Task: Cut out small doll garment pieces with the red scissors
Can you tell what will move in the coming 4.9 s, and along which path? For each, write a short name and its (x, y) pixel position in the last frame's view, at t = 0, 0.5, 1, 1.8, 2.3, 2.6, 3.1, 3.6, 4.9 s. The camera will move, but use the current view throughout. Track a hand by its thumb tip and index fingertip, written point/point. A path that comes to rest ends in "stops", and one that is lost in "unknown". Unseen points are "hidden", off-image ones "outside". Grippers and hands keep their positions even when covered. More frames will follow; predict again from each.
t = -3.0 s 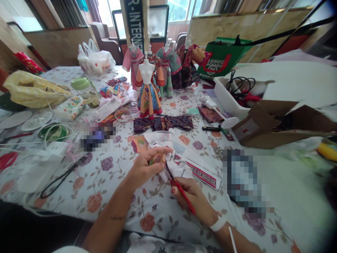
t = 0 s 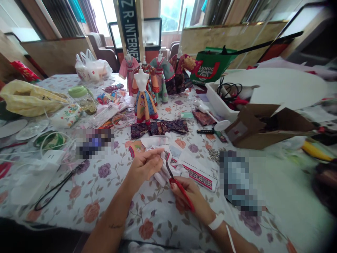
orange printed fabric piece with white margin: (158, 165) (154, 167) (157, 170) (161, 174) (159, 174) (159, 175) (160, 176) (159, 175) (161, 174)
left hand: (161, 155)/(164, 150) (160, 157)/(159, 148) (164, 161)/(162, 151) (166, 163)/(164, 156) (165, 163)/(164, 156) (165, 164)/(164, 157) (166, 164)/(165, 157) (166, 164)/(165, 157) (167, 163)/(164, 155)

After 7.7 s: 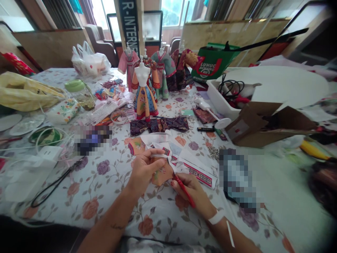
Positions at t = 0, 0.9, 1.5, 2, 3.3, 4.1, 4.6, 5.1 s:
orange printed fabric piece with white margin: (162, 172) (163, 173) (163, 173) (162, 172) (163, 172) (159, 159) (160, 157) (162, 163)
left hand: (166, 159)/(163, 152) (168, 160)/(165, 154) (167, 160)/(164, 153) (168, 161)/(165, 154) (170, 162)/(167, 154) (159, 152)/(157, 146) (165, 163)/(163, 151) (167, 158)/(158, 156)
right hand: (168, 183)/(178, 190) (169, 179)/(179, 190) (169, 180)/(178, 190) (170, 179)/(179, 189) (172, 177)/(179, 190) (171, 173)/(182, 185) (169, 176)/(179, 186) (169, 177)/(179, 187)

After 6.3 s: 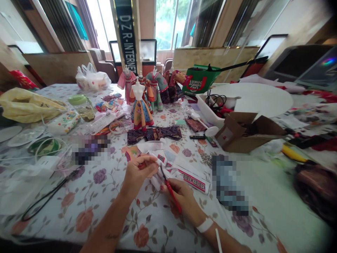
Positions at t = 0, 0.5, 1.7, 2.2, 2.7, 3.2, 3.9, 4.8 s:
left hand: (157, 163)/(157, 160) (158, 169)/(159, 161) (159, 171)/(161, 160) stops

